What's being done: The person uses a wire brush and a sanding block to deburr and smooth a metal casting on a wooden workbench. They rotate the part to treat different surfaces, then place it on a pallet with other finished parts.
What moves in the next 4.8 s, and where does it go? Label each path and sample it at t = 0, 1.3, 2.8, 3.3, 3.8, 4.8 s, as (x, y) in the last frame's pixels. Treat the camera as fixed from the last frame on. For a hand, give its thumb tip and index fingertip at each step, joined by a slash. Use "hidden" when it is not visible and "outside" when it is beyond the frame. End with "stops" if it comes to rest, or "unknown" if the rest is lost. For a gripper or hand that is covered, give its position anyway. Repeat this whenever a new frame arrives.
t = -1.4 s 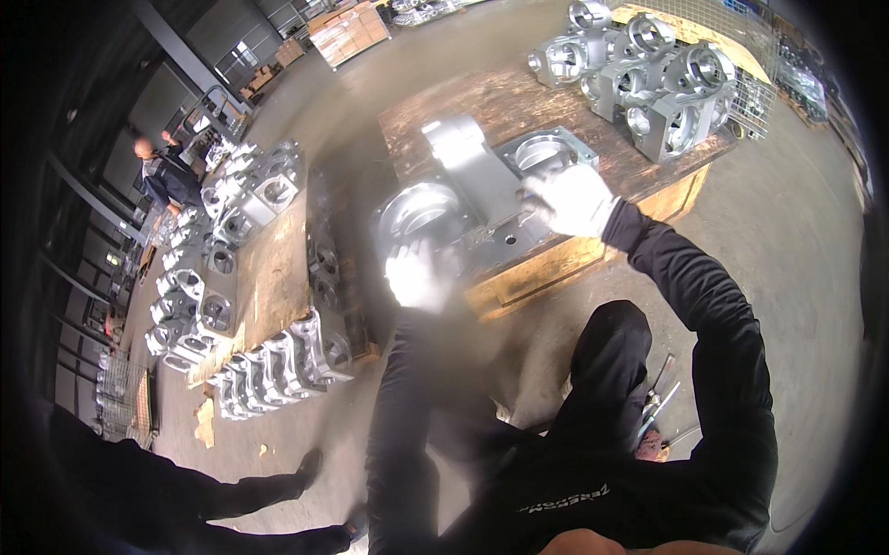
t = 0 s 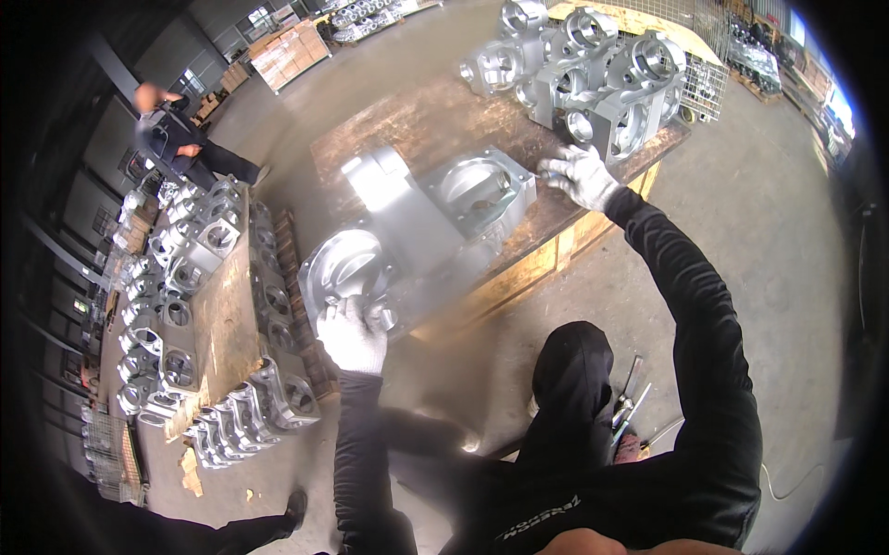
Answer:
large silver metal casting: (414, 236) (387, 246) (409, 239) (414, 239) (410, 236) (418, 239)
blue-handled deburring tool: (546, 175) hidden (519, 223) (546, 193) (546, 192) (524, 220)
left hand: (377, 301)/(360, 298) (402, 289)/(383, 280) (362, 286)/(350, 287) (329, 300)/(314, 266) (332, 303)/(307, 270) (333, 291)/(311, 262)
right hand: (555, 179)/(546, 170) (322, 248)/(323, 242) (514, 220)/(515, 208) (542, 186)/(547, 186) (539, 183)/(544, 182) (521, 219)/(529, 212)

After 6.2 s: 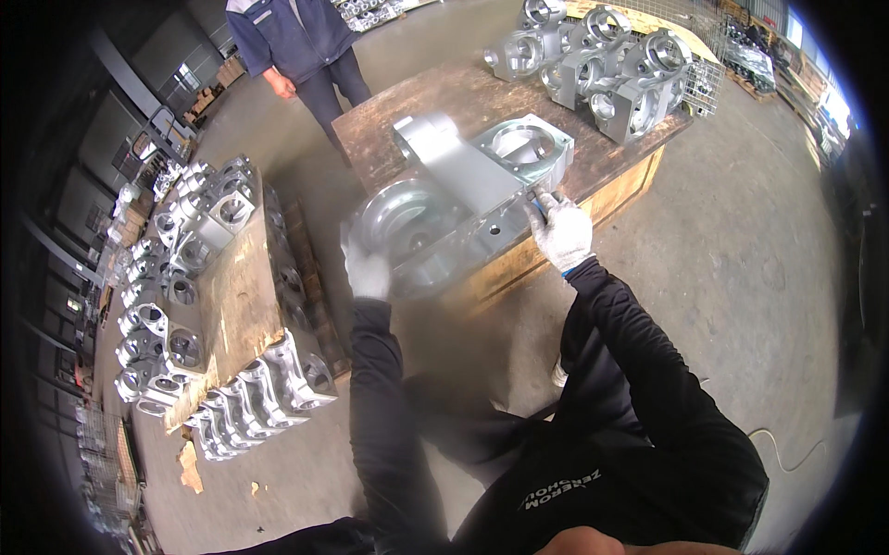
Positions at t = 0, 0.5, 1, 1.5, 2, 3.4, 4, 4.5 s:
large silver metal casting: (461, 197) (464, 195) (463, 191) (462, 193) (465, 199) (469, 203) (495, 182) (508, 172)
blue-handled deburring tool: (539, 208) (505, 232) (479, 243) (562, 132) (551, 137) (587, 178) (556, 232) hidden
left hand: (379, 240)/(356, 216) (379, 239)/(357, 215) (378, 239)/(356, 212) (383, 240)/(383, 236) (381, 243)/(385, 253) (358, 275)/(353, 272) (435, 138)/(408, 112) (473, 120)/(453, 103)
right hand: (529, 211)/(535, 188) (499, 228)/(510, 212) (470, 246)/(477, 226) (548, 135)/(553, 129) (535, 116)/(538, 119) (577, 167)/(576, 164) (550, 229)/(555, 223) (532, 235)/(539, 234)

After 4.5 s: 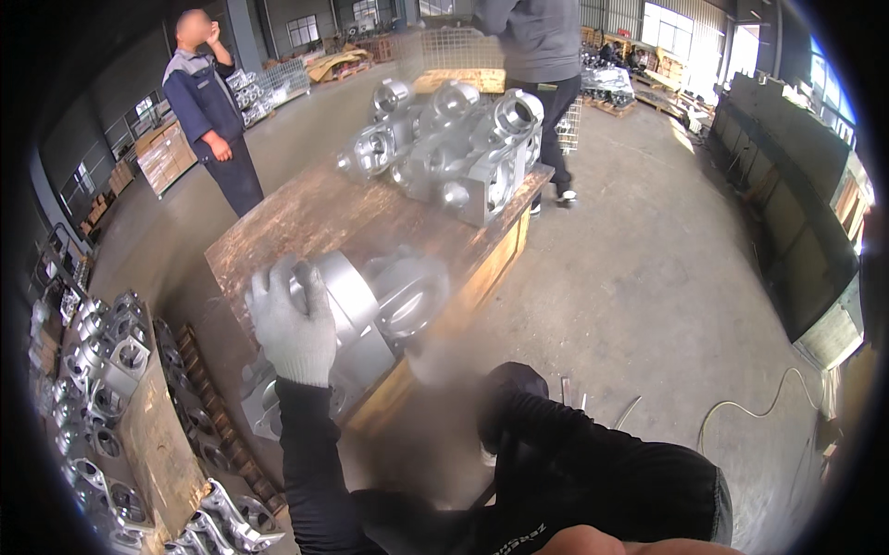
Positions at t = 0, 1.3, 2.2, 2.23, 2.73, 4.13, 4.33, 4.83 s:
large silver metal casting: (358, 319) (359, 328) (320, 334) (322, 335) (321, 334) (313, 341) stops
blue-handled deburring tool: hidden (429, 344) (440, 361) (440, 359) (436, 365) (342, 325) (320, 305) hidden
left hand: (312, 273)/(290, 257) (304, 272)/(285, 259) (227, 273)/(217, 270) (226, 269)/(216, 271) (202, 259)/(208, 272) (236, 271)/(207, 273) (237, 272)/(207, 278) (242, 274)/(211, 264)
right hand: (411, 349)/(418, 344) (421, 343)/(426, 341) (434, 366)/(435, 351) (436, 366)/(437, 352) (434, 370)/(434, 358) (342, 337)/(333, 310) (321, 312)/(317, 297) (324, 312)/(317, 281)

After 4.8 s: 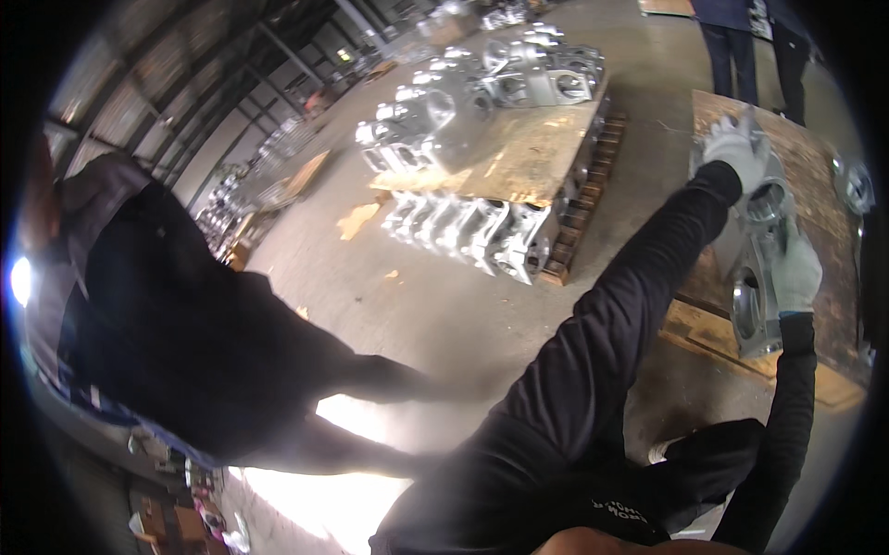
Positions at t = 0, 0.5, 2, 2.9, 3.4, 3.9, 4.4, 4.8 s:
large silver metal casting: (753, 243) (748, 234) (761, 245) (758, 227) (765, 253) (755, 246) (767, 224) (756, 235)
blue-handled deburring tool: hidden hidden hidden hidden (820, 296) (776, 338) (728, 335) (744, 324)
left hand: (762, 144)/(739, 109) (756, 148)/(740, 116) (755, 143)/(734, 109) (755, 143)/(721, 108) (771, 184)/(728, 107) (754, 149)/(736, 110) (733, 149)/(713, 125) (714, 207)/(695, 217)
right hand: (774, 238)/(788, 216) (754, 232)/(775, 218) (770, 189)/(783, 179) (737, 214)/(749, 224) (806, 286)/(812, 276) (774, 330)/(769, 331) (718, 333)/(738, 315) (740, 325)/(750, 307)

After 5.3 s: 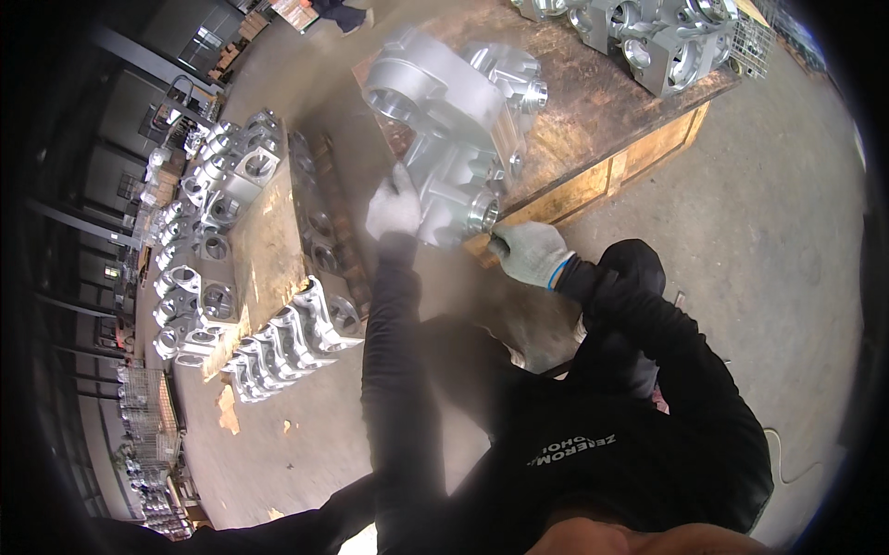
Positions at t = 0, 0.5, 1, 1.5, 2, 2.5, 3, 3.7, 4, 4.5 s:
large silver metal casting: (456, 136) (456, 134) (465, 130) (472, 154) (475, 159) (475, 158) (471, 158) (470, 155) (465, 151) (465, 149)
blue-handled deburring tool: (497, 244) (516, 219) (549, 216) (553, 210) (527, 225) (544, 213) (550, 201) (593, 155) (569, 158) (583, 164)
left hand: (398, 165)/(396, 182) (399, 167)/(395, 181) (418, 154)/(417, 178) (407, 173)/(399, 183) (407, 173)/(399, 178) (410, 175)/(401, 184) (407, 176)/(400, 185) (402, 179)/(401, 185) (403, 177)/(400, 184) (404, 176)/(392, 184)
right hand: (494, 244)/(498, 240) (511, 225)/(512, 215) (540, 219)/(543, 208) (551, 221)/(552, 208) (525, 223)/(528, 218) (533, 217)/(535, 207) (539, 206)/(538, 205) (587, 157)/(589, 147) (568, 166)/(570, 158) (577, 168)/(581, 161)

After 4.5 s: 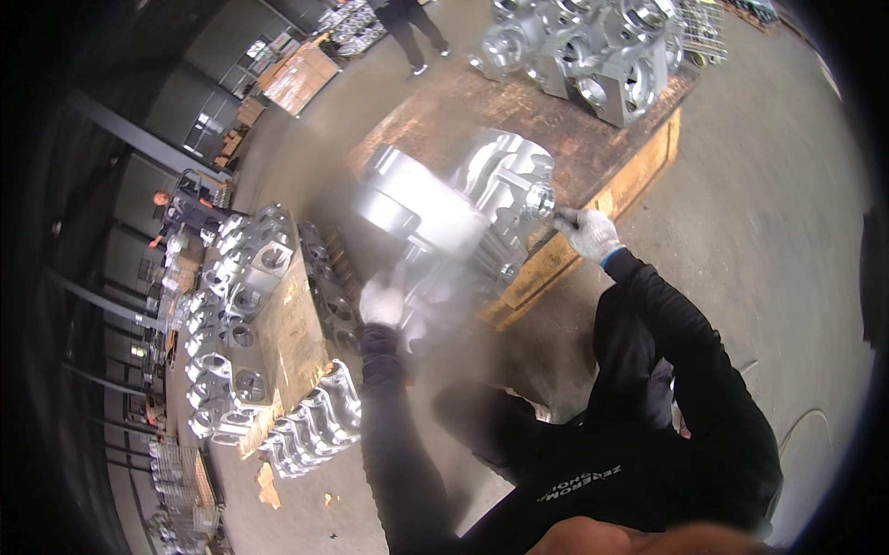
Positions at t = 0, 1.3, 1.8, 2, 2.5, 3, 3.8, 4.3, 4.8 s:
blue-handled deburring tool: (564, 218) (553, 248) (547, 239) (555, 260) (540, 244) (556, 278) (437, 179) (393, 122) (454, 174)
left hand: (400, 264)/(392, 271) (382, 179)/(348, 149) (379, 180)/(350, 148) (379, 182)/(350, 148) (380, 178)/(351, 146) (386, 183)/(353, 148) (392, 159)/(373, 138) (371, 159)/(366, 142) (380, 161)/(367, 140)
right hand: (558, 224)/(562, 215) (556, 257)/(551, 239) (551, 247)/(545, 229) (551, 263)/(548, 249) (536, 249)/(536, 244) (551, 281)/(550, 274) (444, 193)/(444, 182) (396, 146)/(409, 130) (452, 182)/(453, 171)

